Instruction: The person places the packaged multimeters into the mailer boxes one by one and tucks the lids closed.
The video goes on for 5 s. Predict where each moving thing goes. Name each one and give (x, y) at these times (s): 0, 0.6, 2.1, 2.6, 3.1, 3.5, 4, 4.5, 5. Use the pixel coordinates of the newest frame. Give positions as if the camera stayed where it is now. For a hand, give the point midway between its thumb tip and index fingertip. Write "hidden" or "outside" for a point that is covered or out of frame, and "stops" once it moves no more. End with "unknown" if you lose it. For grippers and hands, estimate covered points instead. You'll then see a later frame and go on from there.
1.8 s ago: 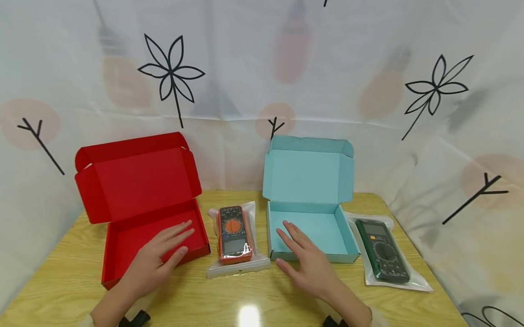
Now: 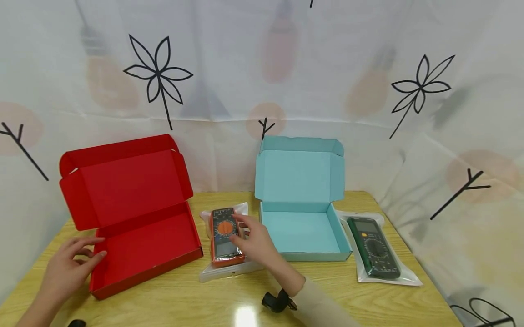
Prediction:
red mailer box: (138, 223) (138, 223) (140, 222) (150, 217) (155, 216) (158, 215) (158, 215) (160, 214) (162, 212)
orange multimeter in plastic bag: (226, 237) (224, 234) (225, 233) (226, 232) (227, 232) (225, 233) (224, 233) (220, 233) (215, 226)
left hand: (110, 249) (115, 248) (119, 245) (124, 240) (130, 236) (133, 235) (133, 235) (137, 235) (140, 233)
right hand: (237, 227) (219, 232) (226, 225) (229, 224) (232, 222) (226, 225) (225, 226) (222, 226) (217, 222)

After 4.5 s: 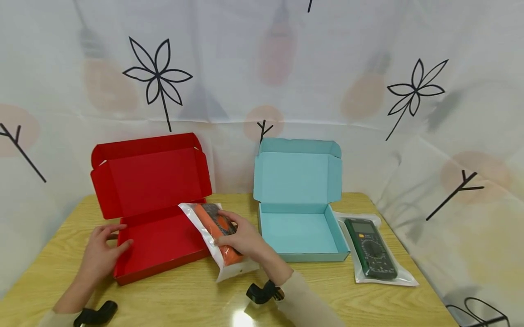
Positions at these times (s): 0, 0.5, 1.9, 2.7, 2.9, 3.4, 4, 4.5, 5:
red mailer box: (159, 215) (161, 213) (170, 225) (173, 238) (174, 201) (174, 201) (175, 206) stops
orange multimeter in plastic bag: (219, 233) (213, 227) (187, 203) (179, 211) (180, 217) (182, 228) (180, 236) stops
left hand: (135, 236) (138, 235) (144, 232) (146, 234) (147, 233) stops
right hand: (221, 226) (216, 223) (197, 210) (184, 222) (184, 228) (185, 238) stops

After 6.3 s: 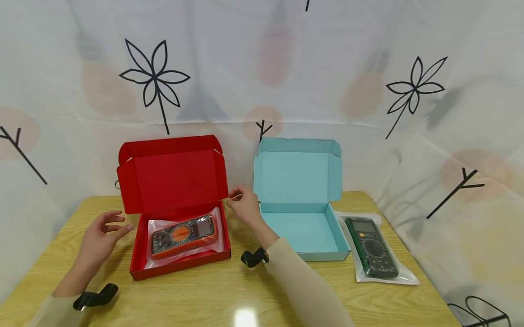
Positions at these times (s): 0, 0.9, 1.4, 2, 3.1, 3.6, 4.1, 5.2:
right hand: (235, 199) (231, 201) stops

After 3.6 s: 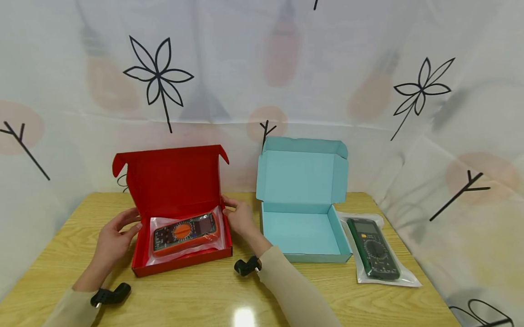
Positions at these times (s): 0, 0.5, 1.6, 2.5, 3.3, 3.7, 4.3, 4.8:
red mailer box: (179, 209) (179, 211) (179, 211) (178, 218) (180, 230) (182, 230) stops
left hand: (145, 215) (144, 216) (141, 215) (137, 225) (138, 222) (140, 222) (146, 222) (149, 223)

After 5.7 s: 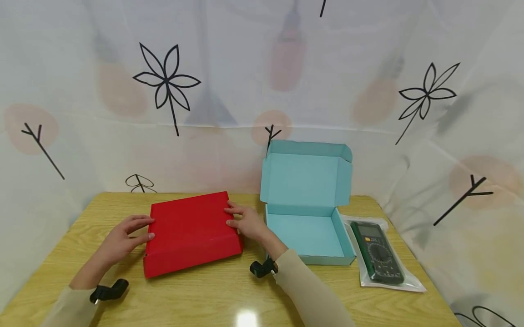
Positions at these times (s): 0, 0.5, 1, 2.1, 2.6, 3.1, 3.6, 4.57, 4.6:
left hand: (160, 229) (161, 234) (163, 232) (158, 245) (159, 246) stops
right hand: (231, 215) (230, 218) (230, 215) (233, 229) stops

